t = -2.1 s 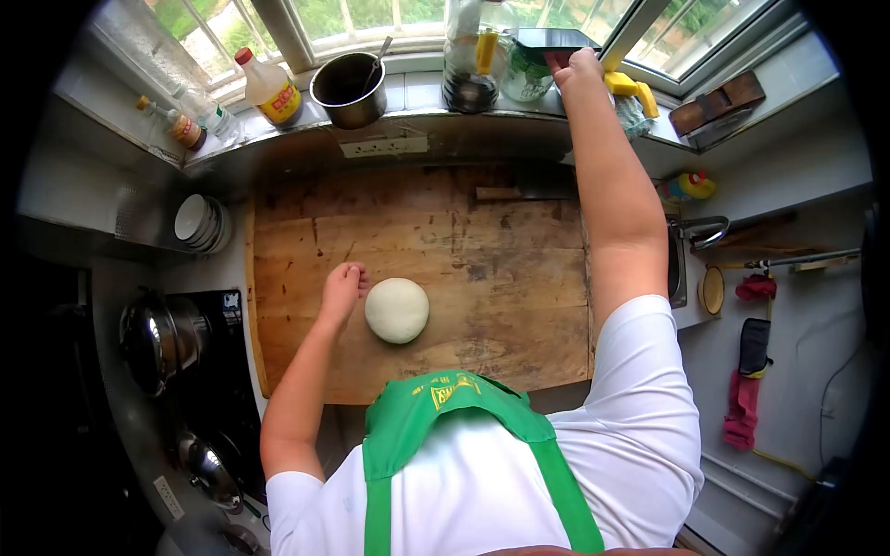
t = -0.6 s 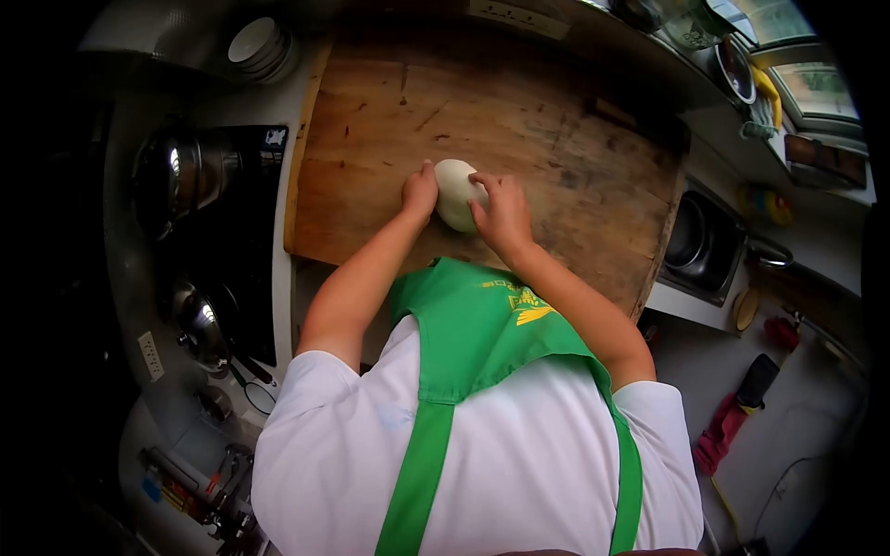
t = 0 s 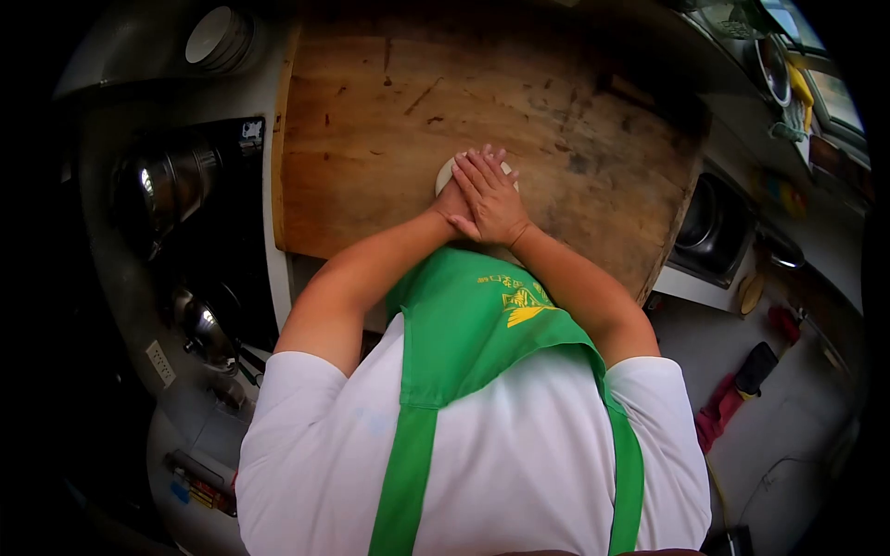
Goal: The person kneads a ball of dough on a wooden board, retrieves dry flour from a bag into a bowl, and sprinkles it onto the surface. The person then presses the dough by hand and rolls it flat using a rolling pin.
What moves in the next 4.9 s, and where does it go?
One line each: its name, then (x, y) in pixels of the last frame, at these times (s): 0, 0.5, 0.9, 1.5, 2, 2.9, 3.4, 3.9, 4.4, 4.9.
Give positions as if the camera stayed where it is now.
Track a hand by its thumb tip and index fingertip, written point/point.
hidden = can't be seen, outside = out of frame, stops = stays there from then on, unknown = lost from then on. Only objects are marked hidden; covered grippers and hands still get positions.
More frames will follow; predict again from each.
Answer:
ball of white dough: (470, 182) (477, 190) (475, 185) (472, 183) (437, 219) (480, 190) (456, 192) (471, 208) stops
left hand: (497, 195)/(510, 165) (499, 200)/(515, 172) (503, 200)/(522, 173) (496, 218)/(517, 191) (365, 228)/(359, 211) (496, 239)/(484, 185) (474, 253)/(467, 205) (397, 401)/(398, 398) (468, 432)/(470, 428) (434, 479)/(433, 476)
right hand: (452, 218)/(459, 167) (459, 212)/(457, 163) (450, 234)/(465, 180) (459, 214)/(472, 173) (440, 230)/(468, 211) (476, 223)/(480, 180) (483, 251)/(475, 208) (440, 353)/(446, 344) (366, 469)/(365, 465) (376, 483)/(376, 479)

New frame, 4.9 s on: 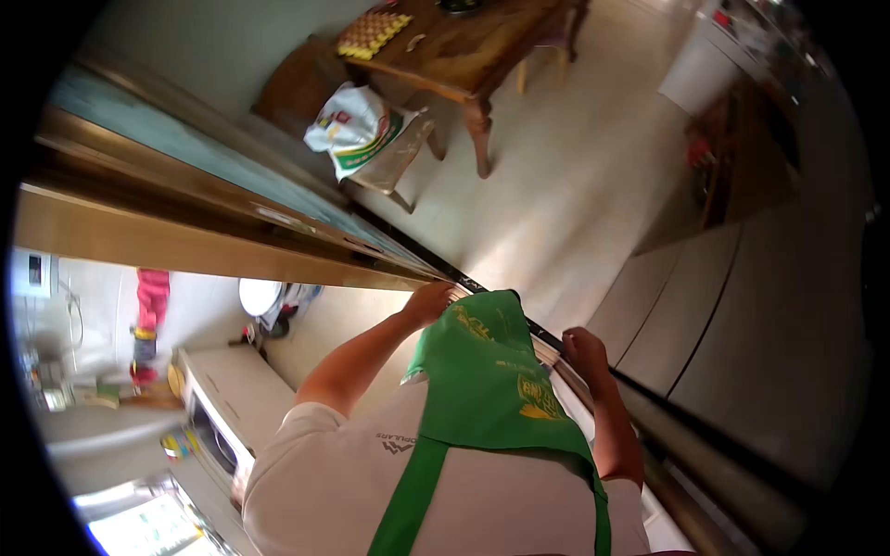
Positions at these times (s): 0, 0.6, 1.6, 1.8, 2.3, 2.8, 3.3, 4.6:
white printed flour bag: (355, 128) (355, 128) (347, 126) (352, 133) (345, 118) (350, 109) (331, 96) (333, 89)
left hand: (446, 296)/(453, 290) (481, 148)/(484, 151) (313, 111)/(317, 115) (317, 124)/(320, 129) (323, 103)/(327, 107) (310, 89)/(307, 72) (304, 91)/(303, 87) (312, 90)/(308, 89)
right hand: (566, 337)/(566, 334) (548, 144)/(546, 141) (336, 91)/(339, 89) (335, 100)/(336, 94) (339, 97)/(341, 96) (362, 98)/(355, 102) (324, 57)/(324, 61) (338, 109)/(343, 109)

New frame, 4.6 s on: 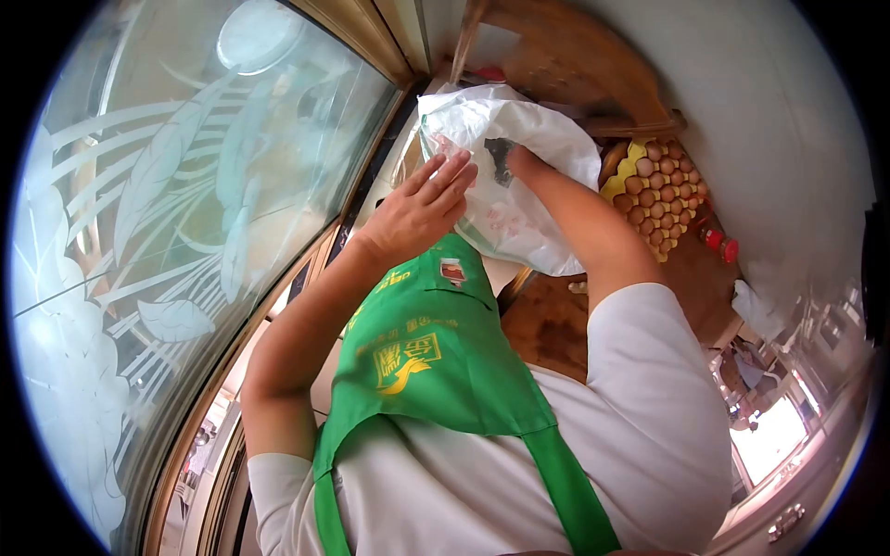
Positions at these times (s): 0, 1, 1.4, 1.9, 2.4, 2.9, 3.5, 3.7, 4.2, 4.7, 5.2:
metal flour bowl: (501, 158) (556, 178) (554, 186) (621, 180) (625, 238) (629, 313) (552, 392) (511, 419) (389, 436) (267, 438) (185, 414)
white printed flour bag: (508, 177) (526, 178) (514, 179) (486, 150) stops
left hand: (450, 211)/(459, 196) (464, 208)/(473, 195) (467, 216)/(476, 204) (441, 216)/(457, 195) (348, 219)/(352, 211) (390, 219)/(398, 212) (367, 273)/(373, 262) (355, 305)/(359, 294) (314, 384)/(318, 377) (292, 405)/(296, 399) (257, 399)/(261, 394)
right hand: (495, 146)/(502, 146) (604, 183)/(616, 189) (591, 204)/(602, 218) (632, 218)/(630, 228) (614, 276)/(607, 266) (602, 328)/(594, 319) (534, 395)/(530, 382) (511, 419)/(510, 405) (421, 438)/(420, 428) (290, 441)/(290, 434) (197, 416)/(200, 413)

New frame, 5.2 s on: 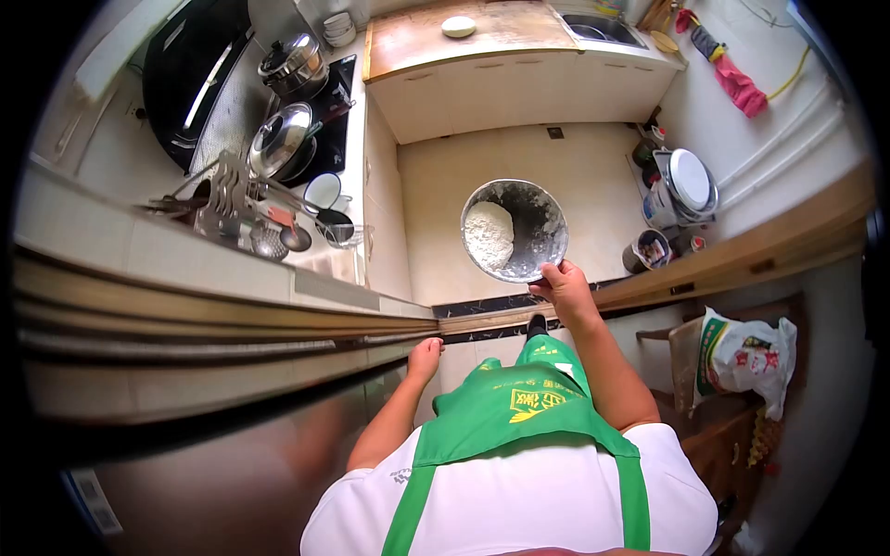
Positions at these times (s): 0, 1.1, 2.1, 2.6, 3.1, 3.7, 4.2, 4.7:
ball of white dough: (458, 26) (458, 26) (463, 33) (466, 29) (452, 24) (426, 38) stops
metal flour bowl: (513, 231) (533, 21) (504, 12) stops
left hand: (435, 339)/(441, 340) (459, 69)/(464, 72) (440, 27)/(441, 41) (450, 24)/(454, 35) (441, 23)/(438, 34) (409, 40)/(414, 50) stops
right hand: (544, 261)/(538, 265) (548, 36)/(546, 40) (520, 19)/(520, 22) (522, 25)/(521, 27) (525, 26)/(527, 29) (499, 16)/(500, 18) (477, 17)/(474, 19) (468, 37)/(466, 29)

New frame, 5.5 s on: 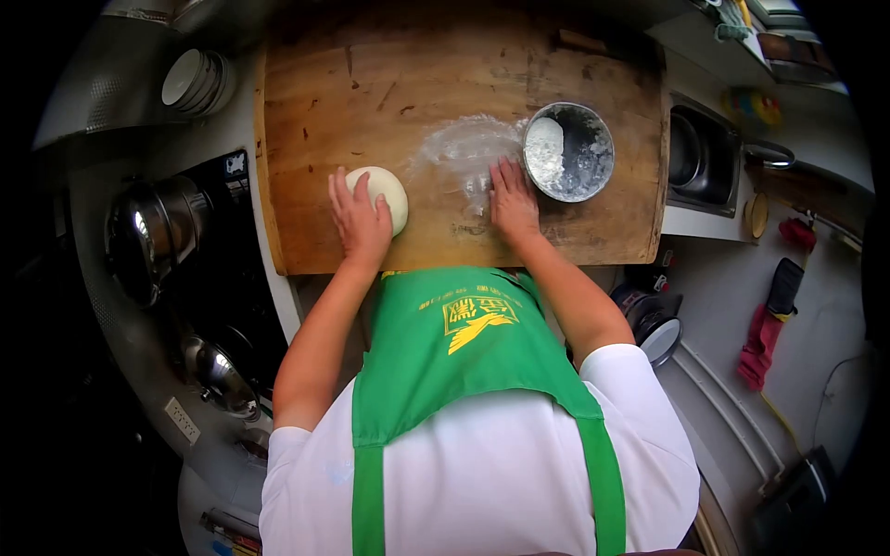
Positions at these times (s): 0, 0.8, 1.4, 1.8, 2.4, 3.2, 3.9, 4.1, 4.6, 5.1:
ball of white dough: (375, 203) (363, 208) (358, 202) (377, 204) (377, 204) (408, 215) (487, 157) (485, 151) (480, 142) (480, 163)
metal flour bowl: (567, 152) (557, 139) (303, 54) (287, 53) stops
left hand: (411, 185)/(400, 157) (384, 188)/(376, 168) (322, 197)/(324, 189) (332, 200)/(329, 192) (353, 170)/(341, 188) (404, 194)/(382, 196) (490, 165)/(495, 128) (516, 176)/(526, 139) (512, 174)/(526, 138) (481, 146)/(489, 111)
right hand: (486, 184)/(487, 155) (567, 183)/(565, 176) (328, 68)/(329, 67) (329, 73)/(344, 65) (422, 195)/(417, 157) (441, 185)/(443, 171) (500, 148)/(508, 123) (479, 160)/(489, 122) (484, 163)/(483, 124) (477, 165)/(490, 126)

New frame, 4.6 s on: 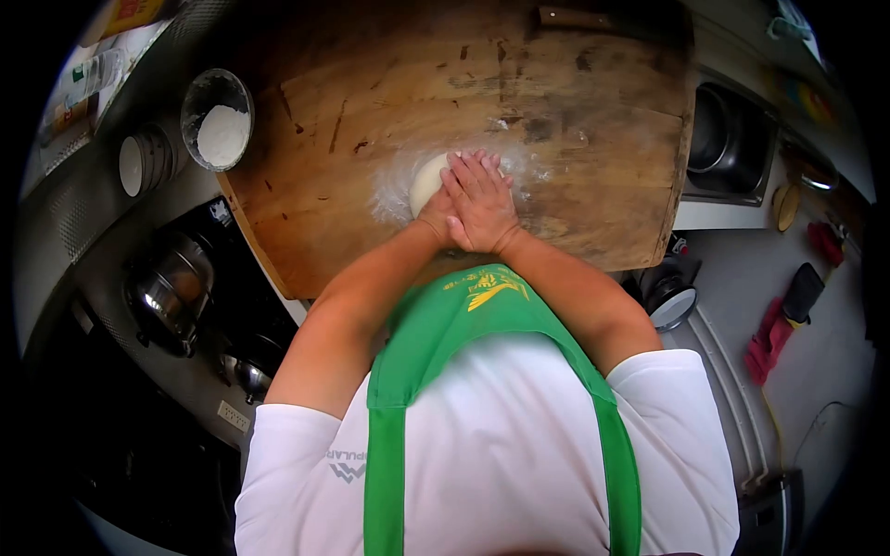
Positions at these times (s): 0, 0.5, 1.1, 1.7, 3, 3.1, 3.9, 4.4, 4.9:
ball of white dough: (448, 189) (448, 221) (442, 189) (449, 207) (452, 193) (452, 190) (460, 204) (460, 199) (454, 210)
left hand: (489, 216)/(503, 174) (445, 208)/(448, 170) (487, 232)/(512, 199) (474, 261)/(509, 234) (505, 237)/(544, 213) (505, 237)/(541, 211) (470, 235)/(509, 208) (469, 232)/(508, 205) (371, 198)/(386, 194)
right hand: (452, 220)/(447, 173) (447, 216)/(457, 172) (413, 221)/(408, 177) (402, 244)/(394, 198) (429, 232)/(433, 180) (426, 230)/(431, 178) (407, 247)/(407, 192) (410, 249)/(410, 190) (481, 212)/(511, 188)

